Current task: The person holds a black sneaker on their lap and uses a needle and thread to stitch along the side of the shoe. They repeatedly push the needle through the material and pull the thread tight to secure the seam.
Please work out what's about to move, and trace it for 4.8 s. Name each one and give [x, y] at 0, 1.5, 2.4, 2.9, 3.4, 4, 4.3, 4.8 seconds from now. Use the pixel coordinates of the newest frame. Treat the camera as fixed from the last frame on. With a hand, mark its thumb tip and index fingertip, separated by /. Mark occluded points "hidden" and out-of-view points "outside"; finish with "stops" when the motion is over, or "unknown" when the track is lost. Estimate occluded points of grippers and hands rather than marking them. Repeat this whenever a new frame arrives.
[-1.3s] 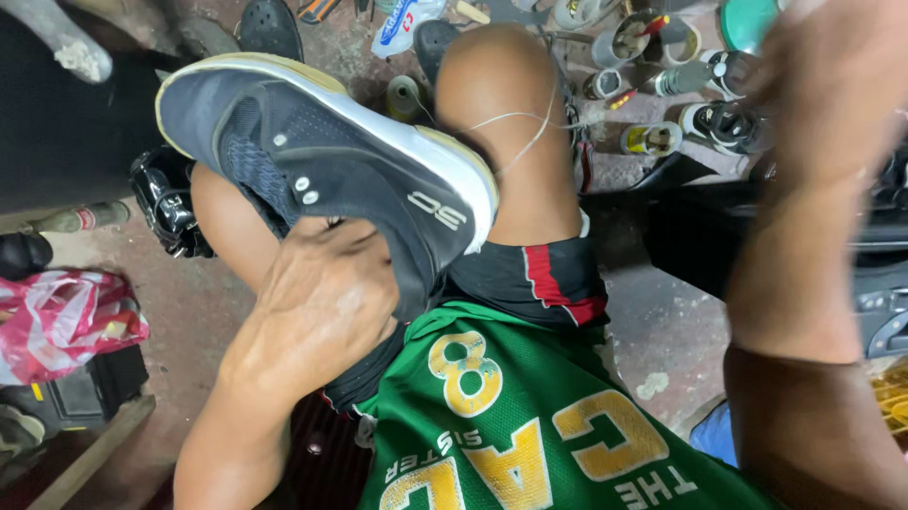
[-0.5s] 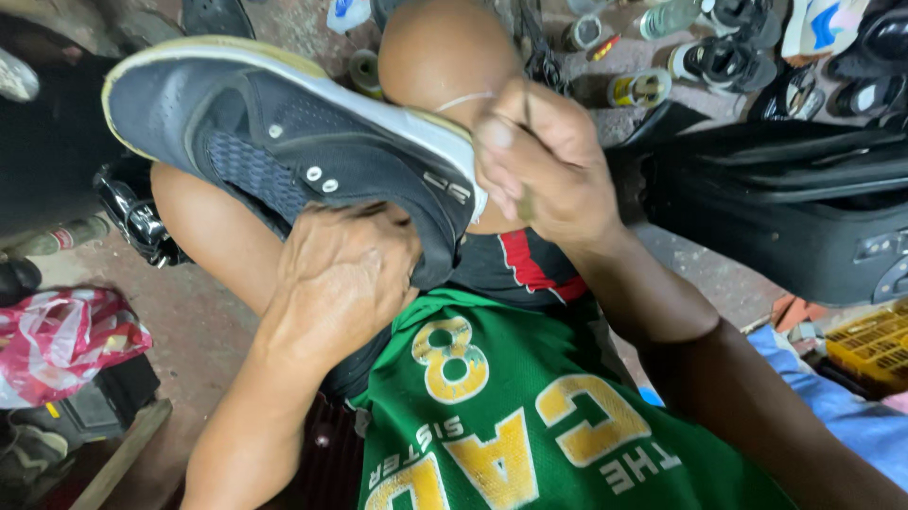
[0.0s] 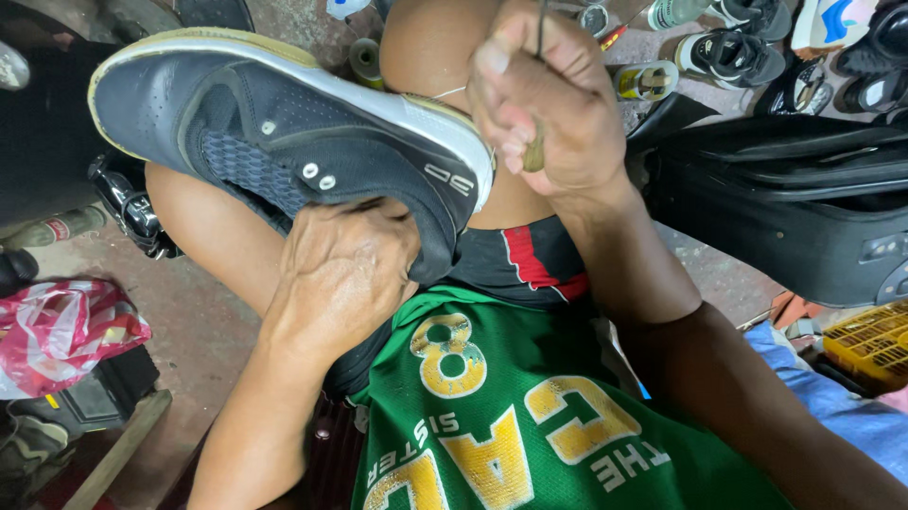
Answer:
black sneaker with white sole: [298, 139] [290, 132] [290, 129] [289, 129] [296, 125] stops
stitching awl with wooden handle: [536, 120] [517, 221] [499, 216] [480, 192] [477, 195] [475, 193] [476, 193] [483, 190]
left hand: [415, 277]/[402, 254] [388, 244]/[382, 201] [398, 239]/[390, 198] [375, 231]/[387, 197] [383, 238]/[382, 198] [378, 237]/[389, 200] [381, 235]/[383, 196] [394, 234]/[395, 202]
right hand: [497, 58]/[508, 95] [479, 206]/[463, 184] [499, 221]/[466, 187] [474, 191]/[464, 185] [472, 199]/[469, 205] [470, 196]/[476, 205] [465, 197]/[479, 206] [473, 189]/[494, 215]

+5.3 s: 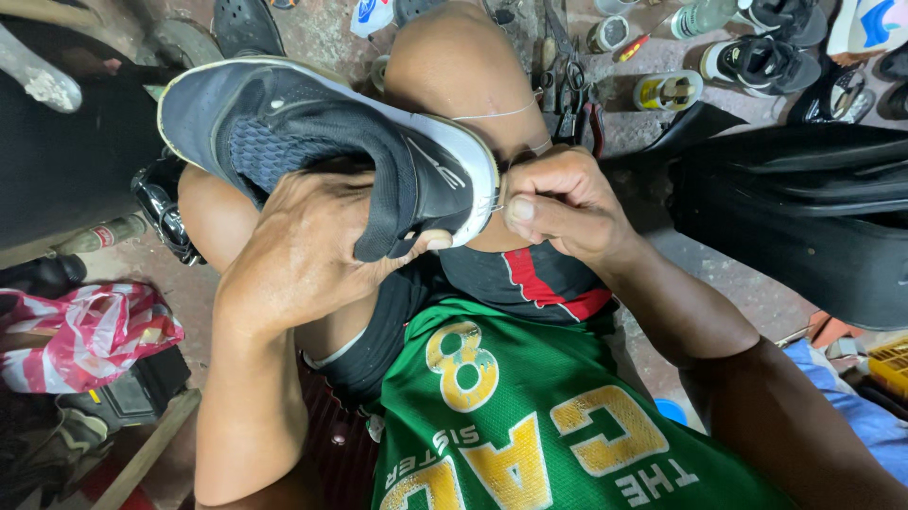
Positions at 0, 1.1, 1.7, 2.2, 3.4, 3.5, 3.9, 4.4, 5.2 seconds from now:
black sneaker with white sole: [329, 142] [328, 153] [327, 156] [321, 141] [308, 131] [307, 129] [305, 132] [346, 139] [309, 141]
stitching awl with wooden handle: [508, 207] [567, 188] [585, 95] [551, 180] [590, 177] [605, 182] [537, 214] [515, 199] [558, 210]
white thread: [491, 115] [497, 109] [511, 81] [523, 170] [510, 173] [524, 176] [482, 105] [395, 239] [495, 112]
left hand: [422, 252]/[418, 219] [463, 257]/[424, 240] [471, 284]/[441, 235] [325, 196]/[361, 178] [397, 207]/[395, 193] [401, 210]/[396, 197] [386, 216]/[382, 216] [158, 263]/[171, 243] [390, 230]/[375, 253]
right hand: [512, 204]/[533, 231] [561, 151]/[565, 193] [567, 33]/[547, 64] [495, 183]/[473, 123] [532, 180]/[536, 182] [558, 176]/[556, 182] [501, 205]/[514, 109] [506, 200]/[465, 116] [506, 227]/[524, 219]

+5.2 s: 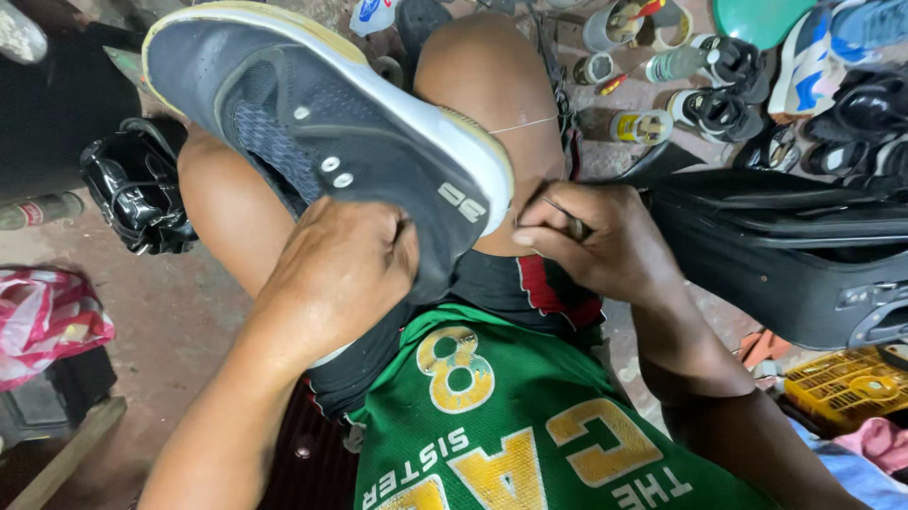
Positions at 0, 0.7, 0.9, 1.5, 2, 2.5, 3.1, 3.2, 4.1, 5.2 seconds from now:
black sneaker with white sole: [333, 130] [337, 141] [337, 147] [337, 145] [348, 144] [316, 144] [311, 173] [284, 184] [258, 190] [342, 162]
stitching awl with wooden handle: [570, 225] [550, 238] [597, 224] [586, 264] [560, 218] [511, 213] [533, 230] [520, 261] hidden [479, 238]
white thread: [522, 125] [519, 132] [521, 220] [516, 246] [537, 129] [518, 140] [512, 141] [534, 146] [547, 122] [547, 122]
left hand: [409, 231]/[387, 254] [413, 242]/[398, 232] [420, 243]/[411, 233] [420, 239]/[419, 225] [385, 234]/[410, 216] [413, 241]/[413, 219] [406, 275]/[395, 212] [396, 288]/[412, 254] [350, 295]/[260, 257] [425, 278]/[380, 236]
right hand: [518, 237]/[536, 231] [495, 248]/[511, 199] [543, 214]/[544, 221] [537, 272]/[541, 273] [514, 217]/[520, 233] [451, 194]/[469, 210] [528, 191]/[499, 153] [524, 224]/[452, 150] [493, 172]/[418, 148] [457, 168]/[416, 187]

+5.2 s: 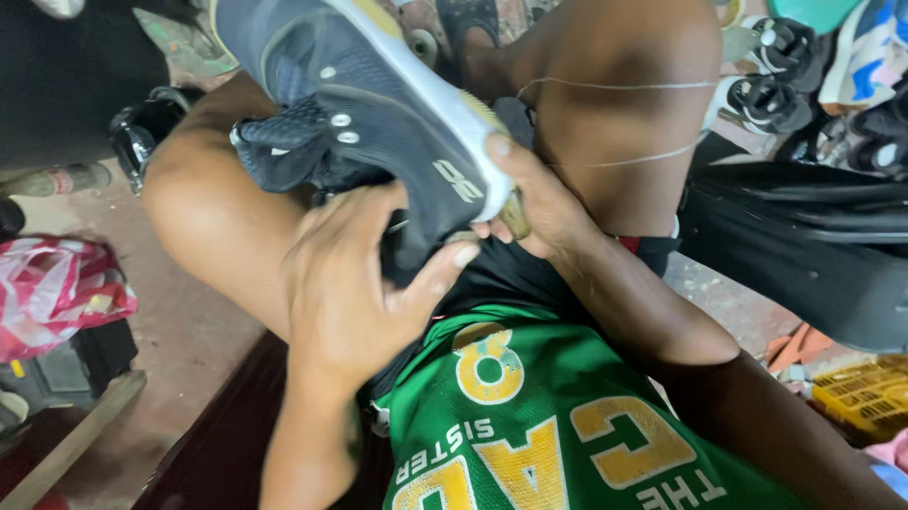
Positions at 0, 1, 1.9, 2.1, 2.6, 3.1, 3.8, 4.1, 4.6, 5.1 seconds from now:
black sneaker with white sole: [372, 120] [390, 115] [324, 113] [327, 112] [359, 81] [379, 48] [340, 64] [324, 43] [307, 59] [374, 78]
stitching awl with wooden handle: [514, 215] [850, 144] [630, 59] [599, 46] hidden hidden hidden [716, 96] [678, 163] [622, 189]
white thread: [610, 86] [654, 85] [488, 252] [498, 267] [518, 278] [542, 219] [560, 117] [572, 114] [560, 178] [580, 161]
left hand: [462, 249]/[413, 201] [389, 119]/[414, 102] [281, 113]/[288, 93] [271, 101]/[283, 89] [339, 109]/[348, 131] [374, 95]/[383, 91] [338, 87]/[358, 68] [399, 147]/[388, 124] [431, 221]/[398, 204] [439, 190]/[420, 133]
right hand: [496, 135]/[446, 158] [884, 106]/[859, 117] [609, 82]/[590, 88] [613, 34]/[592, 31] [533, 89]/[551, 104] [565, 161]/[578, 180] [543, 79]/[534, 122] [731, 59]/[678, 95] [691, 116]/[649, 168] [635, 195]/[603, 185]

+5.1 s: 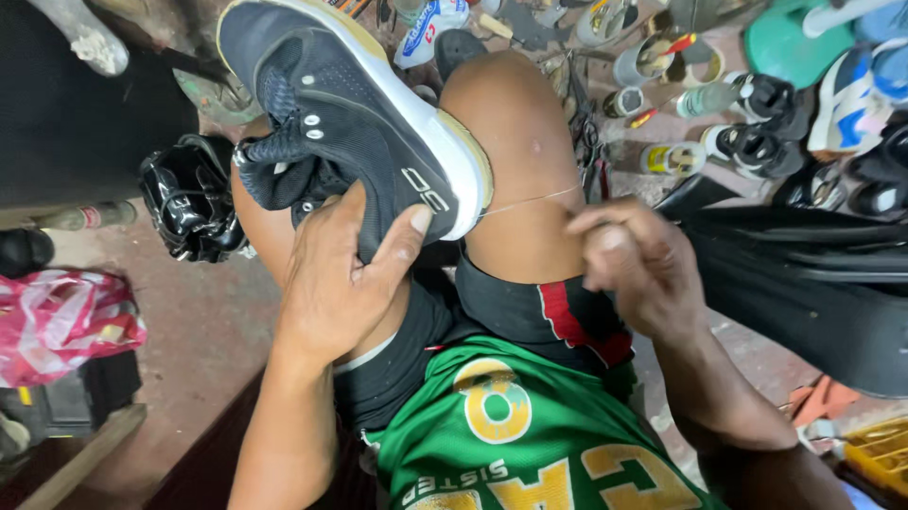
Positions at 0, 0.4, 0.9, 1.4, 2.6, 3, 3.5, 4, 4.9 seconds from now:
black sneaker with white sole: [362, 125] [358, 126] [356, 132] [352, 132] [341, 147] [348, 150] [334, 150] [329, 162] [359, 142]
stitching awl with wooden handle: [591, 221] [546, 240] [537, 245] [535, 248] hidden [498, 218] [526, 216] [542, 218] [490, 221]
white thread: [533, 200] [533, 200] [533, 200] [533, 200] hidden [352, 249] hidden hidden hidden
left hand: [417, 219]/[403, 171] [407, 219]/[397, 176] [412, 226]/[396, 182] [415, 228]/[397, 179] [443, 223]/[429, 225] [275, 251]/[288, 228] [374, 244]/[379, 234] [371, 252]/[371, 235] [377, 210]/[370, 231]
right hand: [605, 227]/[578, 219] [524, 235]/[505, 208] [515, 236]/[495, 208] [512, 239]/[488, 211] [465, 234]/[465, 218] [502, 224]/[501, 218] [506, 221]/[508, 207] [514, 222]/[517, 214] [489, 226]/[490, 216]

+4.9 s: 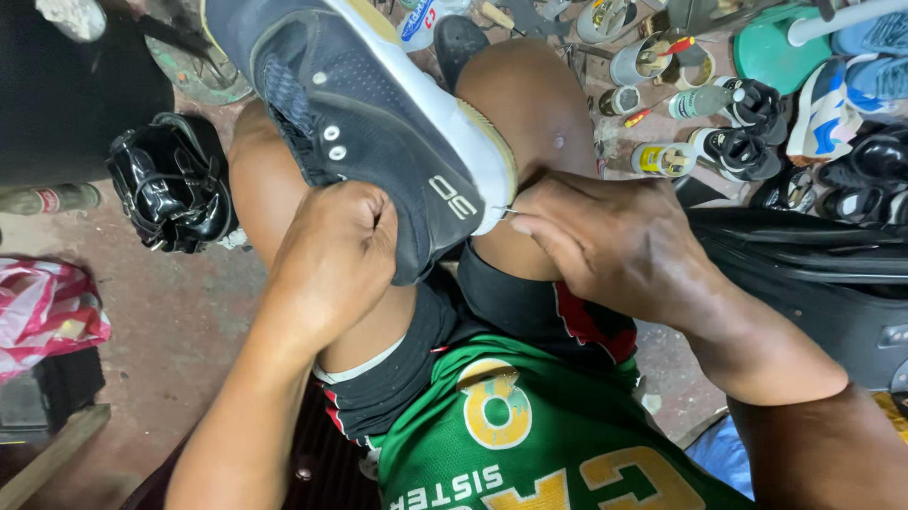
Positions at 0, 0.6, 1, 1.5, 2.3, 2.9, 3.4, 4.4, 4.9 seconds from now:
black sneaker with white sole: [376, 127] [375, 137] [382, 136] [386, 132] [369, 80] [408, 146] [416, 158] stops
stitching awl with wooden handle: [522, 217] [515, 227] [516, 224] [562, 219] [563, 245] [564, 264] [548, 270] [547, 299] [583, 288]
white thread: hidden hidden hidden [555, 203] [490, 148] [547, 189] [549, 191] [511, 272] [558, 290]
left hand: [395, 202]/[385, 224] [416, 220]/[433, 191] [420, 214]/[435, 190] [426, 209]/[442, 196] [336, 54]/outside [453, 264]/[453, 237] [526, 286]/[519, 267] [425, 344]/[474, 303] [559, 321]/[553, 225]
right hand: [521, 222]/[522, 212] [522, 239]/[532, 230] [522, 228]/[536, 222] [538, 239]/[610, 224] [523, 220]/[573, 222] [582, 271]/[632, 280] [560, 268]/[594, 278] [571, 314]/[572, 302] [526, 319]/[537, 259]

